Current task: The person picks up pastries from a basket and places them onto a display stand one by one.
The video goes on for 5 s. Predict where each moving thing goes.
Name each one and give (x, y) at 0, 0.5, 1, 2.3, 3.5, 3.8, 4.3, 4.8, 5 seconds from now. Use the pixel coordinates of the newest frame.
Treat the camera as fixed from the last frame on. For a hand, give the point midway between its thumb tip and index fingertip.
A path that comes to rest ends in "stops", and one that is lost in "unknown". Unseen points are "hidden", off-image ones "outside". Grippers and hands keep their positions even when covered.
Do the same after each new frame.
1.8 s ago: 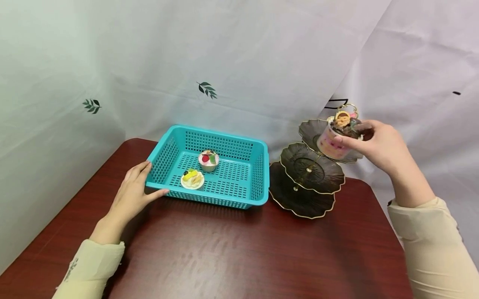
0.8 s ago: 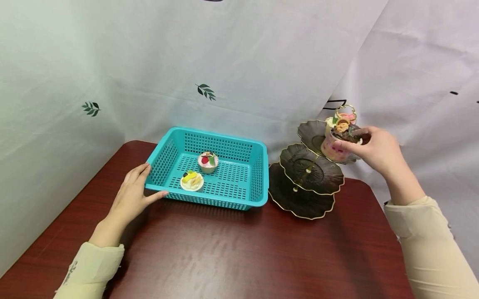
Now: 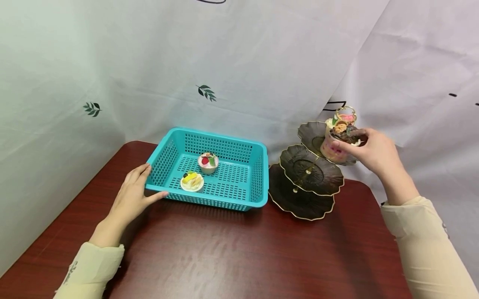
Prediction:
right hand: (341, 141) (341, 140) (344, 139) (355, 138) (331, 150) (318, 157) (298, 165) (285, 171) (282, 173)

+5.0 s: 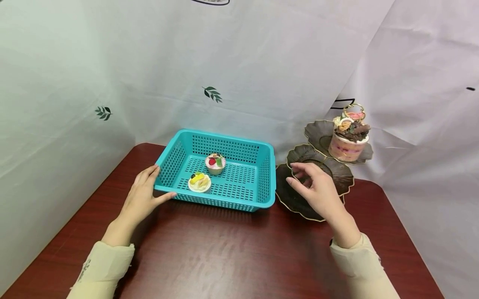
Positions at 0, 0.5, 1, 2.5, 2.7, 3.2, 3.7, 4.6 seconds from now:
right hand: (288, 174) (280, 177) (270, 180) (243, 176) (242, 175) (238, 170) (234, 167) (224, 164)

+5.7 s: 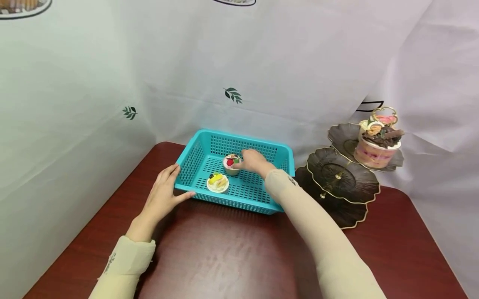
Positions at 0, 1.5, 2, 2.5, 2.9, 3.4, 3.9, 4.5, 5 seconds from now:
cupcake with red berry and green leaf: (232, 164) (231, 164) (231, 161) (234, 158) (235, 158) (234, 159) (235, 160) (239, 165) (245, 167)
right hand: (232, 161) (229, 165) (229, 162) (231, 159) (231, 157) (230, 155) (232, 157) (235, 163) (240, 166)

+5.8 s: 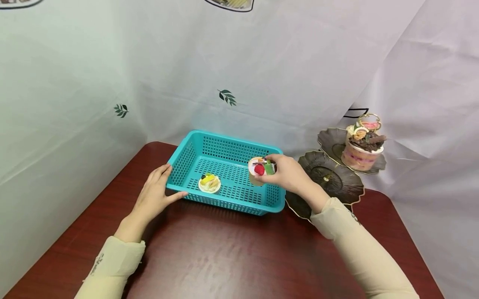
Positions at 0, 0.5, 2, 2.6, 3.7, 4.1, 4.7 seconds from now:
cupcake with red berry and green leaf: (261, 170) (271, 170) (311, 174) (321, 175) stops
right hand: (257, 168) (267, 167) (311, 172) (320, 173) (326, 174) stops

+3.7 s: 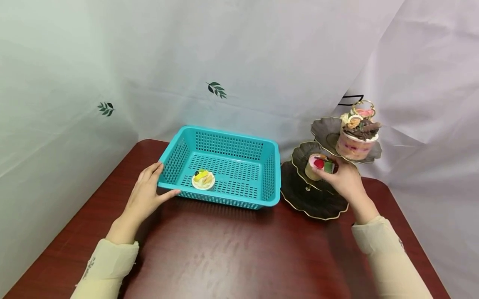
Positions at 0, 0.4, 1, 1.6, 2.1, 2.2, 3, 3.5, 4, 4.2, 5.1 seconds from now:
right hand: (320, 166) (321, 165) (322, 165) (323, 166) (326, 165) (327, 165) (331, 169) (326, 178) (291, 188) (282, 187) (250, 184)

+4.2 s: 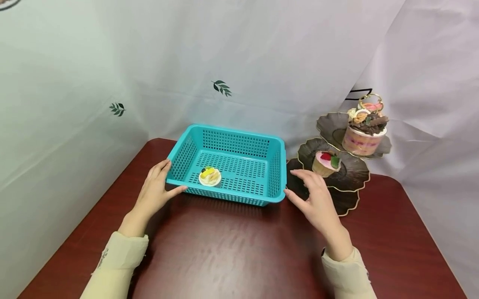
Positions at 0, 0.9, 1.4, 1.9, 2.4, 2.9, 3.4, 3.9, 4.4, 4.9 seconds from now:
right hand: (286, 183) (255, 181) (247, 176) (236, 174) (227, 171) (221, 172) (214, 176) (212, 178) (208, 177) (205, 177)

